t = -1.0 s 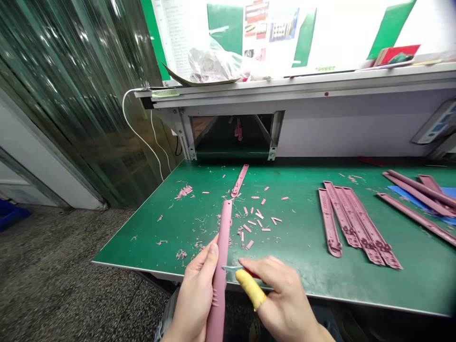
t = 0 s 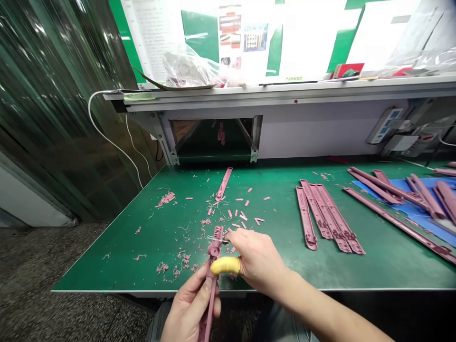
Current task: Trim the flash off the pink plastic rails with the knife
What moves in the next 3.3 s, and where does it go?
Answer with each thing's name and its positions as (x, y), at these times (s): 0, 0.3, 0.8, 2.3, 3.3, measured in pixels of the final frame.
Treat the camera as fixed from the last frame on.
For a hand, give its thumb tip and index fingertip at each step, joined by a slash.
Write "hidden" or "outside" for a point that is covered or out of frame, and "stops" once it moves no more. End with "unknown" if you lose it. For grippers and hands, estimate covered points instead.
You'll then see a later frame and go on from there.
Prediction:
pink plastic rail: (210, 290) (202, 317) (180, 309) hidden (66, 288)
red-handled knife: (234, 241) (222, 258) outside (219, 248) (224, 299)
left hand: (213, 276)/(216, 262) (212, 273)/(214, 256) (184, 231)/(186, 221) unknown
right hand: (215, 259)/(230, 251) (215, 273)/(230, 275) outside (220, 260)/(215, 258) (221, 315)/(210, 318)

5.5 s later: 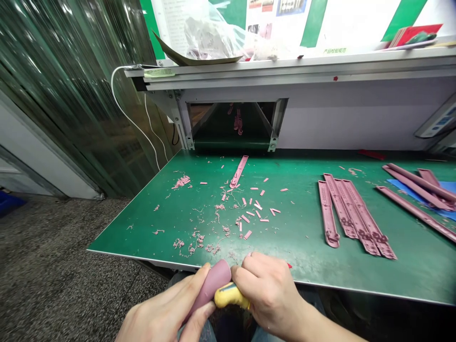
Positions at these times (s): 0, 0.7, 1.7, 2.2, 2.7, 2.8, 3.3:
pink plastic rail: (203, 293) (177, 275) (191, 277) (194, 273) (197, 267) (200, 267) (208, 261)
red-handled knife: (249, 279) (264, 299) (234, 340) outside (225, 341) (222, 341) (254, 285)
left hand: (205, 304)/(214, 267) (184, 296)/(222, 288) (189, 229)/(193, 225) (189, 230)/(203, 216) (205, 232)/(204, 220) (212, 232)/(208, 218) (220, 225)/(210, 211)
right hand: (235, 280)/(244, 292) (241, 325)/(244, 322) outside outside outside/(218, 333) outside/(221, 323) (231, 293)/(228, 274)

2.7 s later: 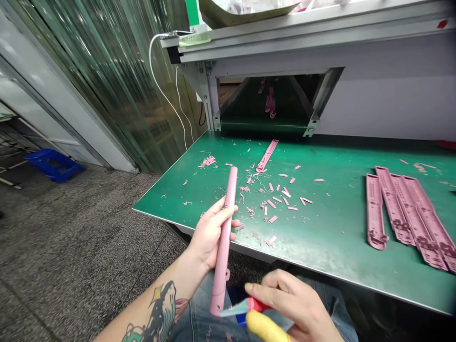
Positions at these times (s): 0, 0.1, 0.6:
pink plastic rail: (225, 237) (228, 238) (236, 234)
red-handled knife: (251, 304) (248, 303) (284, 264)
left hand: (235, 207)/(232, 196) (242, 209)/(237, 196) (250, 203)/(238, 189)
right hand: (257, 332)/(244, 295) (254, 316)/(247, 289) (259, 266)/(256, 249)

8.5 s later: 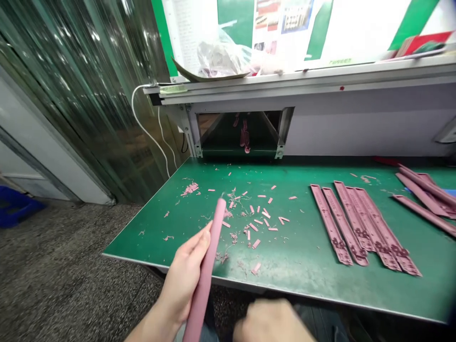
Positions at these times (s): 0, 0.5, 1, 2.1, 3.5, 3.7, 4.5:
pink plastic rail: (205, 274) (223, 285) (222, 288) (215, 290) hidden (186, 293) (136, 324)
red-handled knife: hidden (260, 246) (254, 242) (248, 257) (284, 219) (274, 285) (240, 309)
left hand: (210, 230)/(214, 221) (224, 271)/(230, 257) (228, 271)/(226, 257) (220, 257)/(223, 245) unknown
right hand: (234, 337)/(241, 301) (250, 258)/(270, 255) (242, 269)/(246, 249) (235, 308)/(243, 271) (268, 226)/(267, 218) (259, 288)/(247, 271) (239, 317)/(233, 311)

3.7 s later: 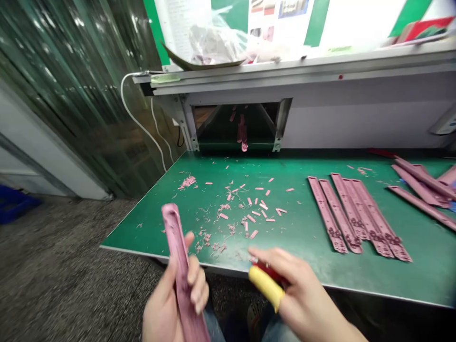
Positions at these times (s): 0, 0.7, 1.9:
pink plastic rail: (184, 280) (129, 306) (192, 258)
red-handled knife: (269, 272) (237, 295) (266, 291)
left hand: (183, 260)/(191, 239) (153, 326)/(197, 257) (195, 256)/(155, 227)
right hand: (255, 275)/(244, 259) (236, 302)/(230, 297) (233, 321)/(236, 307)

